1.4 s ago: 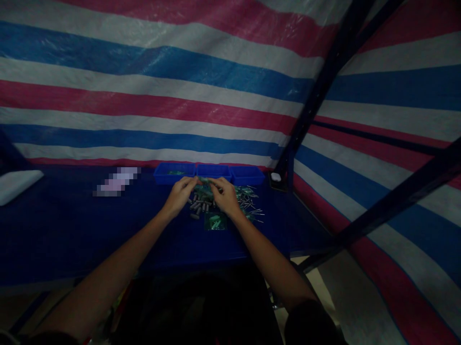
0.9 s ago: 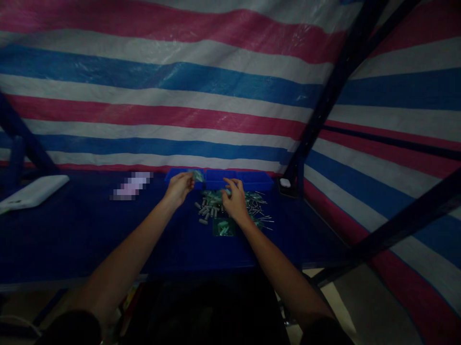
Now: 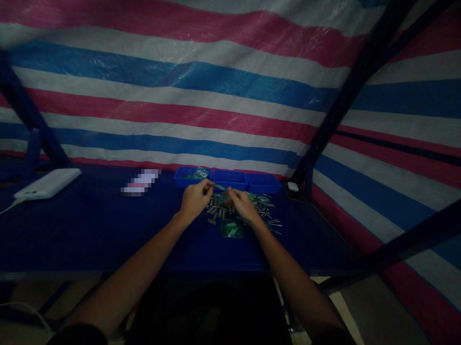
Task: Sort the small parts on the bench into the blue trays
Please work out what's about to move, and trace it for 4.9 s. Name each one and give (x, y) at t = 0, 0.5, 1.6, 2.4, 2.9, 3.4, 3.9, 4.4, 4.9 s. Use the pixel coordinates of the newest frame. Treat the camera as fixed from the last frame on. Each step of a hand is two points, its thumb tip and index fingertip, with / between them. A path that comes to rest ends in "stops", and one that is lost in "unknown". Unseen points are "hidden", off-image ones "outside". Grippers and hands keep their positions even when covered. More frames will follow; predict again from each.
small green plastic bag of parts: (220, 190) (223, 195) (198, 176) hidden hidden hidden hidden hidden hidden
small green plastic bag of parts: hidden hidden (227, 198) (225, 196) (208, 173) (197, 176) hidden hidden hidden
small green plastic bag of parts: hidden hidden hidden hidden hidden (229, 199) (227, 201) (227, 186) (224, 196)
left hand: (212, 188)/(215, 185) (218, 185)/(224, 195) (220, 197)/(222, 199) (220, 199)/(226, 192) (204, 172)/(204, 178) (219, 194)/(219, 195) (221, 199)/(223, 200) (218, 183)/(226, 196) (221, 193)/(220, 192)
right hand: (228, 189)/(223, 197) (232, 194)/(225, 190) (236, 194)/(233, 194) (231, 187)/(226, 194) (225, 197)/(220, 184) (248, 188)/(248, 184) (232, 195)/(232, 195) (234, 188)/(230, 187) (229, 190)/(227, 199)

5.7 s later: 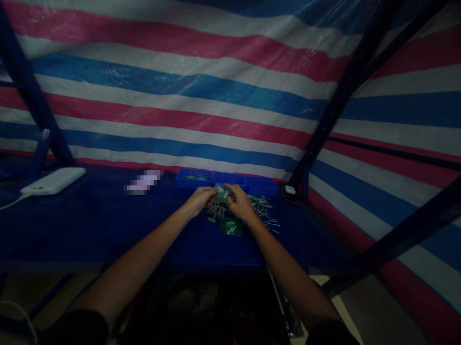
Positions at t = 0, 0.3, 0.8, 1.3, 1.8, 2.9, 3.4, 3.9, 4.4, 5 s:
small green plastic bag of parts: (221, 194) (216, 189) (200, 177) hidden hidden hidden hidden hidden hidden hidden
small green plastic bag of parts: hidden hidden (228, 200) (225, 197) (227, 188) (202, 177) (202, 176) hidden hidden hidden
small green plastic bag of parts: hidden hidden hidden hidden hidden (225, 199) (225, 199) (227, 191) (223, 194) (201, 174)
left hand: (221, 189)/(219, 192) (212, 182)/(210, 183) (224, 190)/(220, 186) (222, 185)/(223, 200) (222, 190)/(221, 195) (205, 173)/(202, 170) (219, 198)/(213, 195) (223, 193)/(223, 192) (219, 189)/(219, 193) (225, 198)/(223, 199)
right hand: (229, 196)/(223, 184) (230, 191)/(228, 185) (237, 196)/(242, 191) (227, 191)/(221, 190) (232, 186)/(234, 183) (245, 184)/(243, 181) (235, 191)/(232, 190) (231, 185)/(227, 193) (230, 193)/(224, 186) (234, 192)/(230, 190)

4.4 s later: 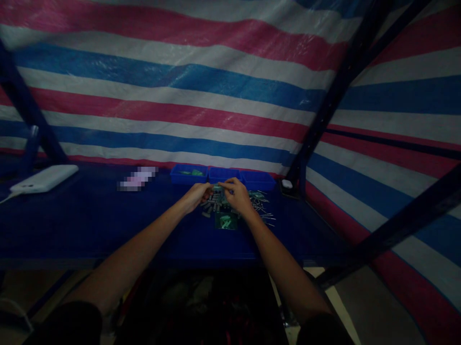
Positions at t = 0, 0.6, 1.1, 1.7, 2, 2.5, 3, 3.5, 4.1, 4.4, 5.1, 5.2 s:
small green plastic bag of parts: (218, 190) (195, 171) hidden hidden hidden hidden hidden hidden hidden hidden hidden hidden
small green plastic bag of parts: hidden (224, 195) (224, 195) (216, 189) (223, 187) (220, 186) (202, 164) (189, 169) hidden hidden hidden hidden
small green plastic bag of parts: hidden hidden hidden hidden hidden hidden hidden (240, 196) (217, 188) (214, 182) (216, 187) (216, 186)
left hand: (213, 185)/(213, 189) (220, 194)/(218, 196) (220, 201)/(219, 195) (215, 182)/(214, 188) (219, 189)/(222, 187) (216, 181)/(220, 189) (198, 166)/(205, 174) (214, 191)/(214, 194) (214, 181)/(218, 191) (211, 183)/(209, 180) stops
right hand: (225, 189)/(218, 182) (229, 188)/(225, 185) (226, 197)/(223, 189) (223, 191)/(218, 190) (228, 177)/(219, 192) (222, 191)/(217, 185) (225, 187)/(226, 177) (237, 194)/(242, 190) (227, 186)/(221, 183) (225, 188)/(221, 184) (223, 187)/(226, 186) (225, 188)/(227, 186)

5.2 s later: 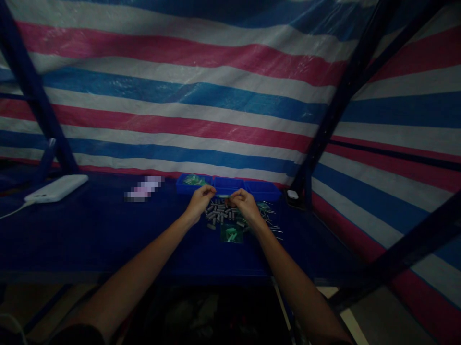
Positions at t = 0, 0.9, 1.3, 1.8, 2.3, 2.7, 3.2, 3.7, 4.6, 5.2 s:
small green plastic bag of parts: (223, 197) (196, 181) (196, 180) hidden hidden hidden hidden hidden hidden hidden
small green plastic bag of parts: hidden (243, 209) (240, 207) (239, 209) (226, 201) (231, 198) (225, 200) (195, 180) hidden hidden
small green plastic bag of parts: hidden hidden hidden hidden hidden hidden hidden (242, 208) (223, 201) (221, 191)
left hand: (215, 192)/(215, 192) (211, 186)/(210, 181) (234, 212)/(237, 211) (232, 208)/(234, 208) (224, 192)/(225, 202) (226, 201)/(231, 196) (222, 195)/(220, 199) (220, 195)/(220, 201) (220, 190)/(223, 200) (218, 191)/(216, 183)
right hand: (231, 198)/(233, 196) (240, 194)/(239, 192) (241, 212)/(242, 202) (242, 201)/(239, 200) (228, 200)/(227, 201) (234, 189)/(230, 201) (233, 201)/(223, 192) (244, 197)/(244, 194) (229, 196)/(228, 185) (229, 197)/(226, 195)

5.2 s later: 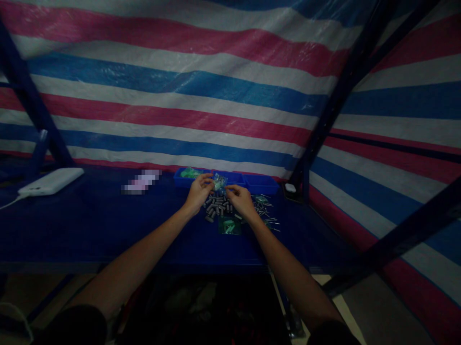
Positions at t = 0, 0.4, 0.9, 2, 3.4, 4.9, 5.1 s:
small green plastic bag of parts: (219, 184) (227, 191) (223, 191) (209, 174) (197, 174) hidden hidden
small green plastic bag of parts: hidden hidden hidden hidden (244, 199) (258, 176) (283, 181)
left hand: (216, 184)/(213, 176) (226, 190)/(227, 187) (221, 184)/(220, 191) (207, 173)/(206, 179) (224, 198)/(222, 193) (224, 186)/(227, 178) (226, 190)/(229, 189)
right hand: (227, 190)/(224, 188) (231, 181)/(228, 183) (228, 194)/(221, 190) (229, 191)/(228, 178) (234, 202)/(239, 198) (263, 179)/(266, 174) (286, 184)/(291, 179)

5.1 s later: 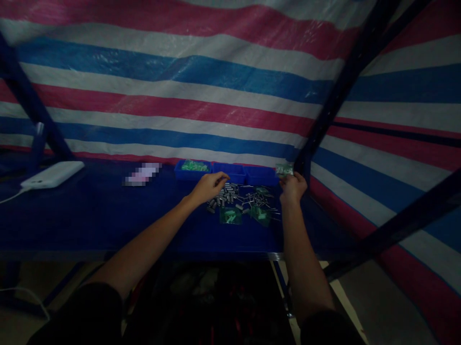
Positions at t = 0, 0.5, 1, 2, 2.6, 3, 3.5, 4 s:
small green plastic bag of parts: (284, 172) (222, 182) (232, 179) (199, 164) (195, 165) stops
left hand: (226, 180)/(230, 179) (221, 170)/(223, 187) (224, 181)/(227, 178) (200, 160)/(201, 158) (198, 175)/(201, 173) (193, 172)/(196, 170) stops
right hand: (287, 174)/(293, 169) (227, 185)/(223, 182) (228, 180)/(226, 181) (283, 159)/(283, 156) (281, 174)/(289, 174) (280, 173)/(289, 173) (280, 173)/(288, 175) (277, 173)/(284, 173)

